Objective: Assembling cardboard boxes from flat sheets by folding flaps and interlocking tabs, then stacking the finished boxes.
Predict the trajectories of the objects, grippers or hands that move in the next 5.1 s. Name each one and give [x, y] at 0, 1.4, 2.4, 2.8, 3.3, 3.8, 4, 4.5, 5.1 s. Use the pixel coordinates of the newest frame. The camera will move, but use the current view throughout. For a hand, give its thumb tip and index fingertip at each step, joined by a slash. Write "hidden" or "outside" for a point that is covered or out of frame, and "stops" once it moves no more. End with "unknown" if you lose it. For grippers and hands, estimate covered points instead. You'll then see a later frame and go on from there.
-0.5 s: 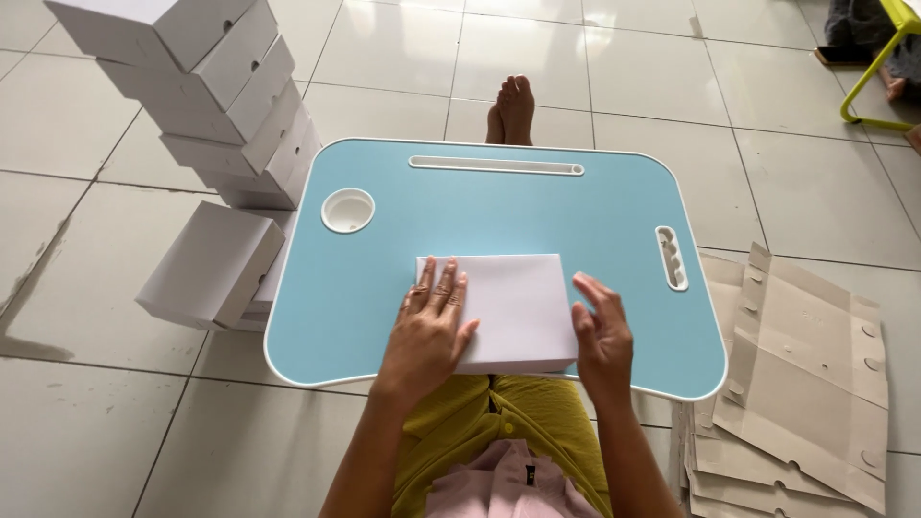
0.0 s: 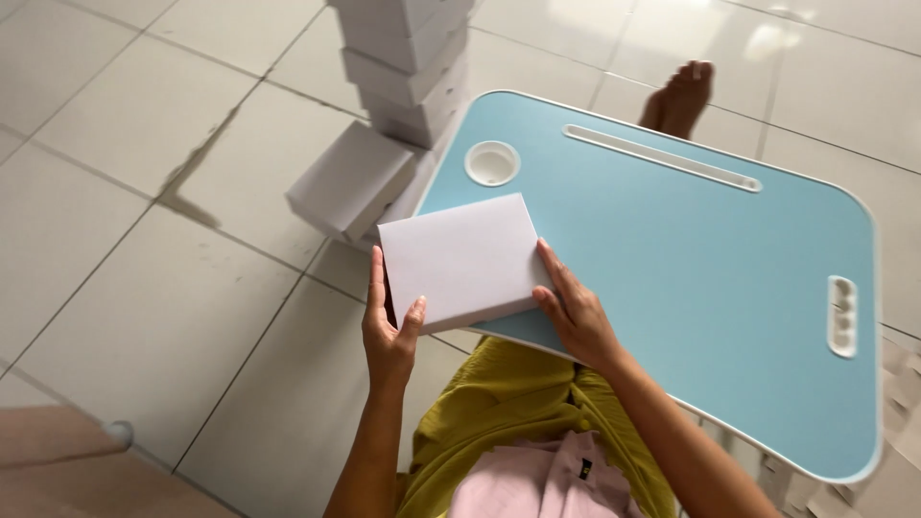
white folded cardboard box: [460, 262] [267, 124] [317, 127] [519, 146] stops
flat die-cut cardboard sheet: [717, 155] [717, 155] [717, 155] [717, 155] [717, 155] [717, 155] [717, 155] [721, 156] [751, 105]
left hand: [424, 303]/[378, 252] [318, 197]/[298, 200] [289, 180]/[277, 185] [317, 162]/[276, 150] [431, 182]/[419, 144] [518, 181]/[504, 134] [534, 176]/[527, 129] [540, 177]/[537, 131] [569, 175]/[573, 136]
right hand: [537, 293]/[539, 248] [411, 229]/[407, 219] [412, 227]/[407, 218] [428, 232]/[423, 224] [459, 155]/[449, 139] [599, 100]/[588, 82] [634, 174]/[664, 157] [632, 197]/[652, 183] [773, 123]/[762, 131]

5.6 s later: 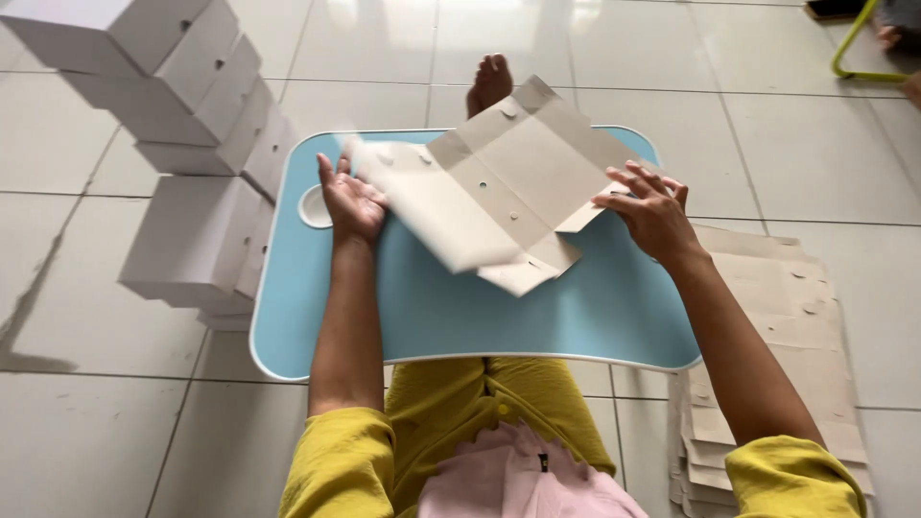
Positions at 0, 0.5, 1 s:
flat die-cut cardboard sheet: [492, 190] [544, 227] [544, 261]
left hand: [314, 156]/[345, 145] [439, 226]/[454, 187] [415, 313]/[424, 281]
right hand: [610, 203]/[593, 200] [573, 333]/[575, 289] [596, 410]/[585, 375]

